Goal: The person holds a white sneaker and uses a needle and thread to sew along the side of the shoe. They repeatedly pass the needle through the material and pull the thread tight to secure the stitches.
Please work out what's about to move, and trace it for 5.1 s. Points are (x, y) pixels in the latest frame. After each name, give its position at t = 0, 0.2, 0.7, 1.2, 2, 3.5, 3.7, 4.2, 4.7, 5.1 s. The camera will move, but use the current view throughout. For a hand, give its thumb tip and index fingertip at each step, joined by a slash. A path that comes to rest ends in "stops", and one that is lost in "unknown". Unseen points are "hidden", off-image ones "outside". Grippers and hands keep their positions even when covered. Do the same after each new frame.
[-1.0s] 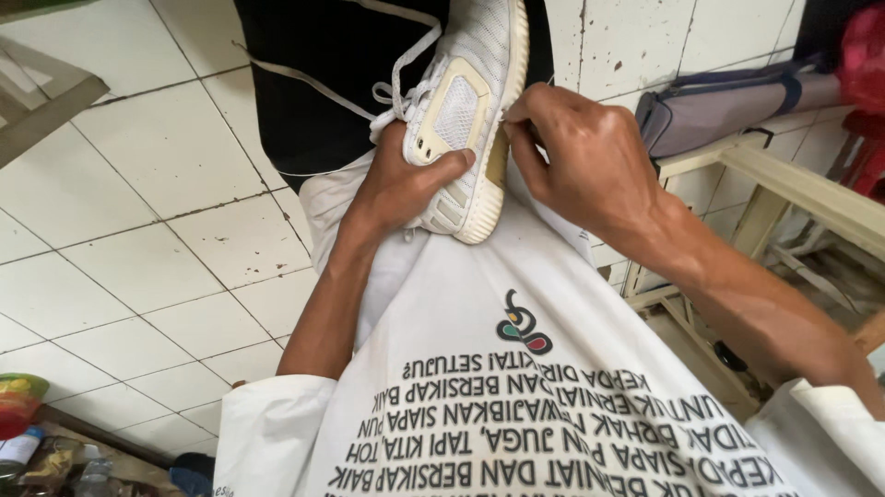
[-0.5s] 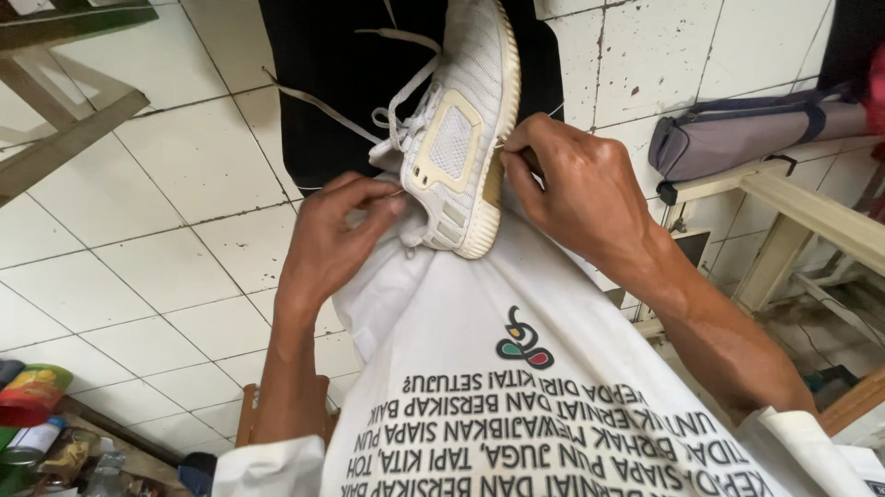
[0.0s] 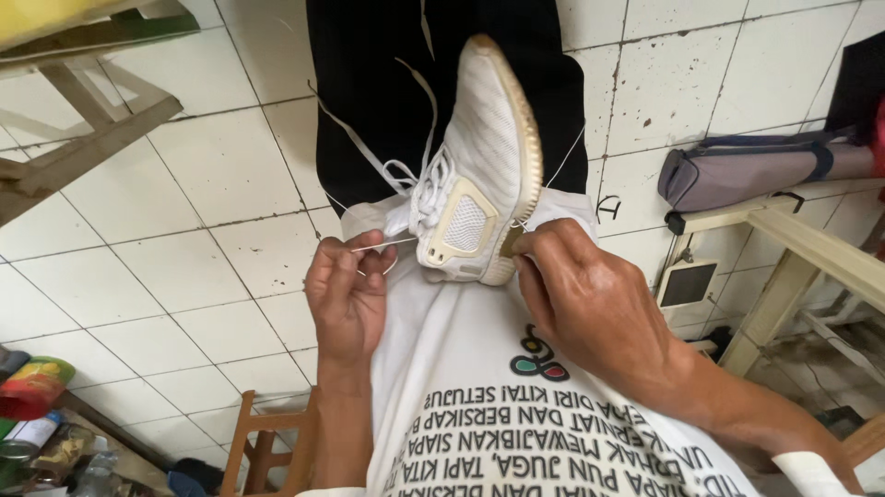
white sneaker: (478, 186) (465, 189) (467, 178) (509, 131) (496, 146) (517, 129) (524, 125) (508, 136) (497, 129) (488, 132)
sewing awl needle with dark handle: (519, 235) (506, 234) (507, 217) (559, 152) (548, 147) hidden hidden (567, 149) (554, 144) (534, 142)
white sewing thread: (383, 244) (370, 238) (354, 219) (337, 200) (352, 202) (369, 199) (370, 199) (371, 198) (359, 198) (361, 199)
left hand: (349, 255)/(352, 263) (338, 244)/(349, 249) (418, 239)/(425, 244) (487, 168)/(492, 177) (494, 169)/(505, 157) (509, 166)/(502, 171) (512, 167)/(517, 151) (474, 178)/(477, 175) (457, 178)/(462, 178) (474, 164)/(463, 173)
right hand: (524, 259)/(523, 255) (512, 258)/(514, 253) (513, 238)/(513, 230) (562, 162)/(565, 148) (548, 154)/(552, 153) (555, 143)/(564, 139) (557, 144)/(570, 135) (545, 146)/(570, 153) (545, 149)/(563, 165) (548, 153)/(536, 173)

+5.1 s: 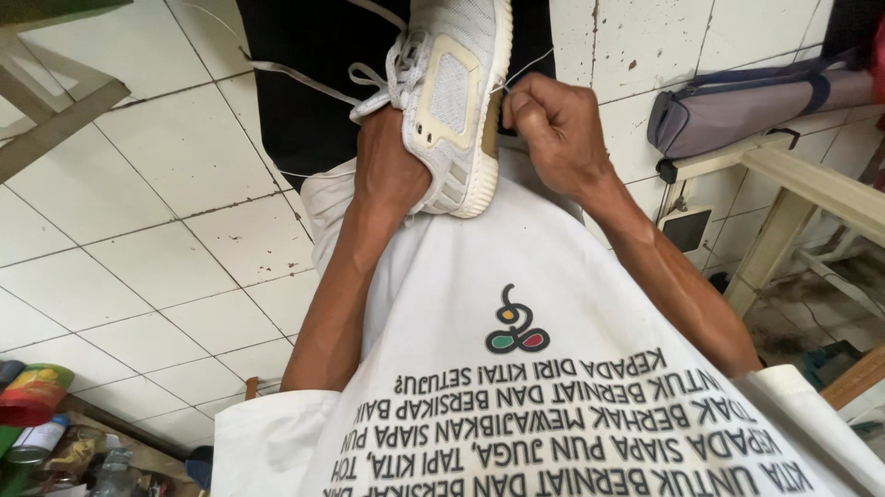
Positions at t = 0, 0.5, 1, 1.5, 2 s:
white sneaker: (454, 86) (498, 105) (486, 78) (504, 68) (426, 46)
sewing awl needle with dark handle: (506, 92) (562, 127) (555, 121) (568, 101) (505, 89)
white sewing thread: (315, 175) (339, 166) (300, 169) (305, 171) (282, 150)
left hand: (441, 125)/(430, 136) (466, 127)/(468, 117) (424, 148)/(431, 148) (450, 125)/(456, 136) (441, 135)/(419, 150)
right hand: (523, 104)/(511, 128) (563, 132)/(548, 158) (504, 123)/(545, 135) (524, 111)/(565, 101) (488, 88)/(498, 105)

